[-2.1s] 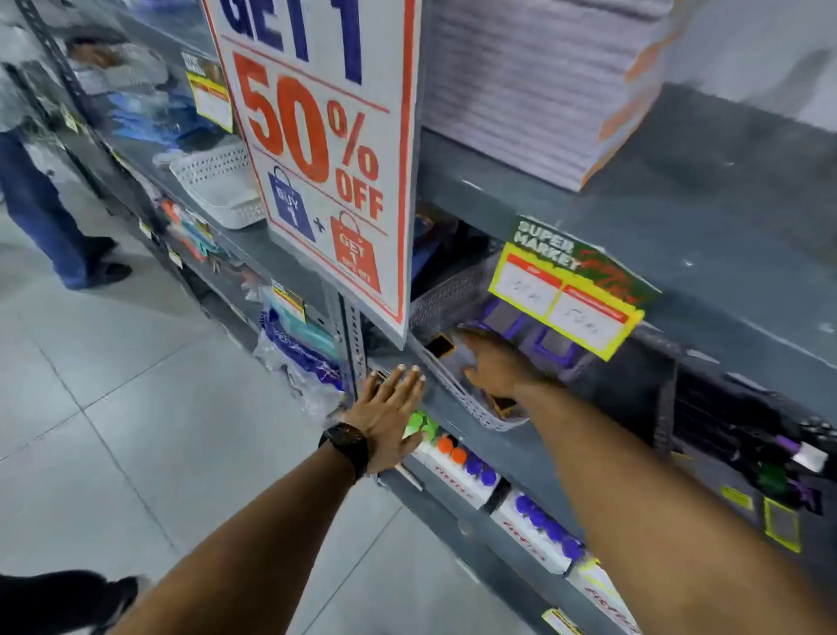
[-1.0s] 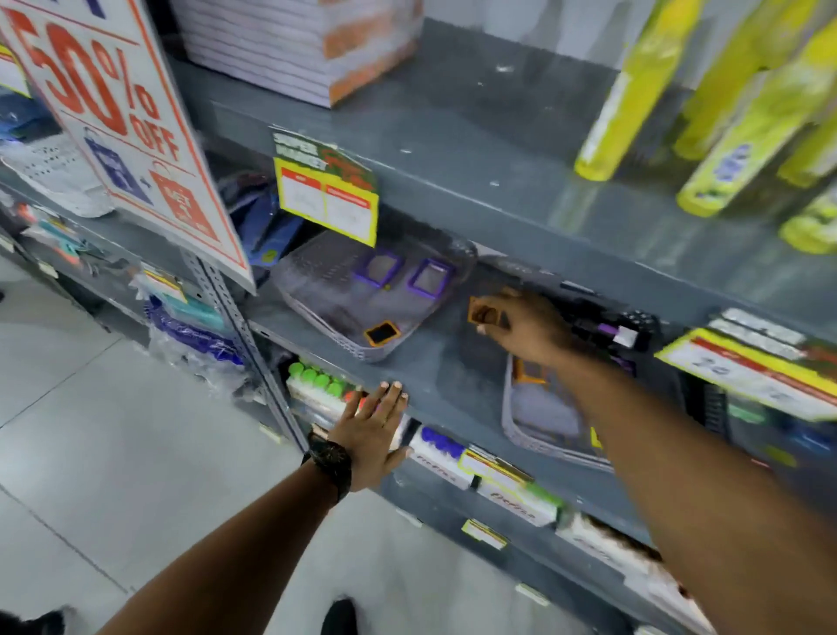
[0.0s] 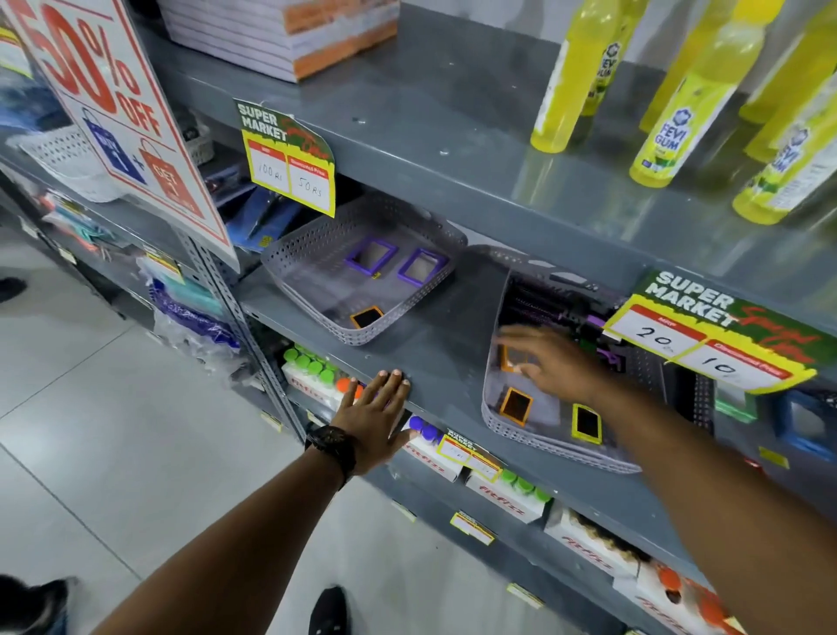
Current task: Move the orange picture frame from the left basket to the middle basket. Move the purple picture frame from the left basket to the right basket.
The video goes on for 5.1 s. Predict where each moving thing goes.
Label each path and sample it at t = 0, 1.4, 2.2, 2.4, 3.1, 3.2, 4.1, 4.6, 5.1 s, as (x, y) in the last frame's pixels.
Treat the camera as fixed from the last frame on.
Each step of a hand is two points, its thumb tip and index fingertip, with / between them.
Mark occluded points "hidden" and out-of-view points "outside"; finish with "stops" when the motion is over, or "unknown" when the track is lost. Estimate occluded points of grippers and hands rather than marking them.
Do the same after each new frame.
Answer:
small orange picture frame: (368, 317) (366, 297) (527, 389) (523, 409) stops
purple picture frame: (421, 267) (421, 267) (421, 267) (421, 267) (421, 267) (421, 267) (412, 265) (498, 296) outside
left hand: (416, 428)/(406, 377) (396, 428)/(395, 379) (439, 415)/(423, 369) (440, 413)/(424, 367) (431, 408)/(423, 371) (426, 401)/(426, 367) (439, 372)/(441, 336) (447, 407)/(446, 373) (509, 507)/(507, 459)
right hand: (521, 370)/(494, 339) (372, 296)/(374, 295) (541, 387)/(535, 370) (529, 405)/(523, 388) (495, 319)/(479, 310) (476, 289)/(461, 278) (404, 283)/(411, 263) (480, 328)/(499, 283) (824, 530)/outside

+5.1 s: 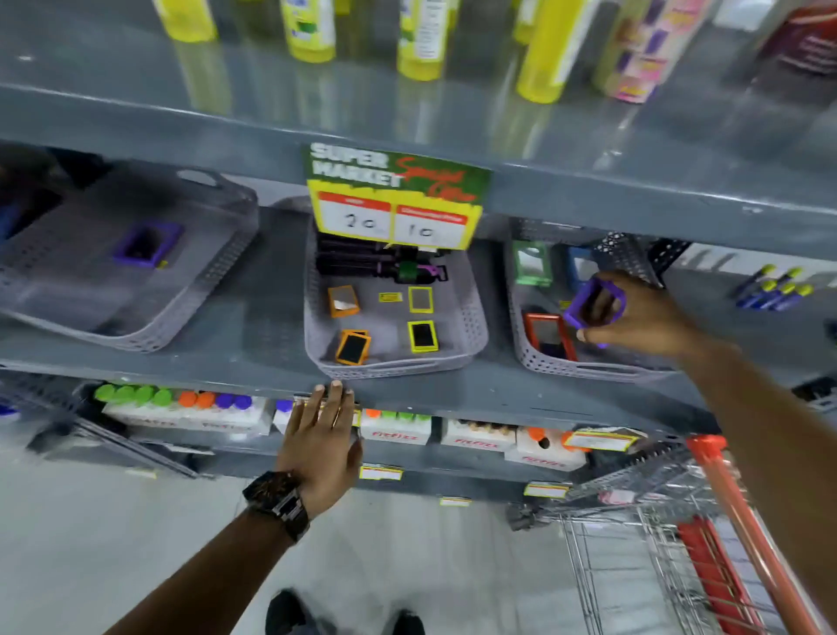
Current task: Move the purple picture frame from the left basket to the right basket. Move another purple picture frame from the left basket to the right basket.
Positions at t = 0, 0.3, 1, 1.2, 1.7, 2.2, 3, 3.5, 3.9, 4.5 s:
purple picture frame: (594, 305) (605, 323) (594, 336) (594, 336) (594, 336) (594, 336) (594, 336) (594, 336) (594, 336) hidden
purple picture frame: (146, 244) (146, 244) (146, 244) (146, 244) (146, 244) (118, 244) (237, 248) (502, 299) (610, 316) (598, 330)
left hand: (355, 440)/(344, 398) (419, 434)/(405, 395) (410, 442)/(408, 397) (357, 445)/(354, 400) (243, 366)/(235, 332) (230, 351)/(226, 315) (251, 381)/(242, 347) (436, 433)/(433, 394) (502, 403)/(494, 370) (505, 399)/(498, 363)
right hand: (579, 339)/(591, 305) (613, 361)/(597, 304) (574, 316)/(567, 266) (489, 271)/(498, 242) (194, 257)/(185, 221) (105, 275)/(122, 242) (236, 294)/(231, 238) (509, 344)/(500, 266) (627, 356)/(603, 287) (614, 365)/(585, 293)

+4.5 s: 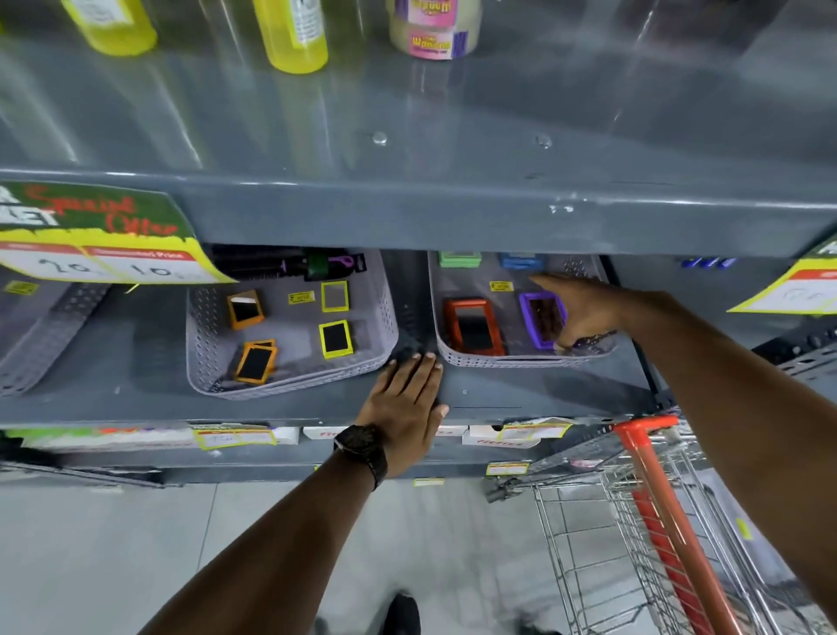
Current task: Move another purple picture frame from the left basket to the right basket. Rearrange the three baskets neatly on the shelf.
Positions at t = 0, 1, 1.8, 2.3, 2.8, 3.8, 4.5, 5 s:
grey perforated plastic basket: (37, 327) (37, 327) (44, 292) (50, 294) (30, 299) stops
grey perforated plastic basket: (292, 318) (292, 318) (292, 318) (292, 318) (292, 318) (269, 307) stops
left hand: (440, 404)/(435, 364) outside outside outside (163, 319)/(140, 276) (188, 329)/(177, 304) (425, 319)/(406, 275) (445, 334)/(433, 286)
right hand: (558, 356)/(529, 277) (62, 318)/(97, 291) (76, 308)/(81, 286) (76, 287)/(121, 270) (305, 281)/(324, 284) (370, 327)/(384, 288) (579, 320)/(592, 298) (611, 344)/(618, 311)

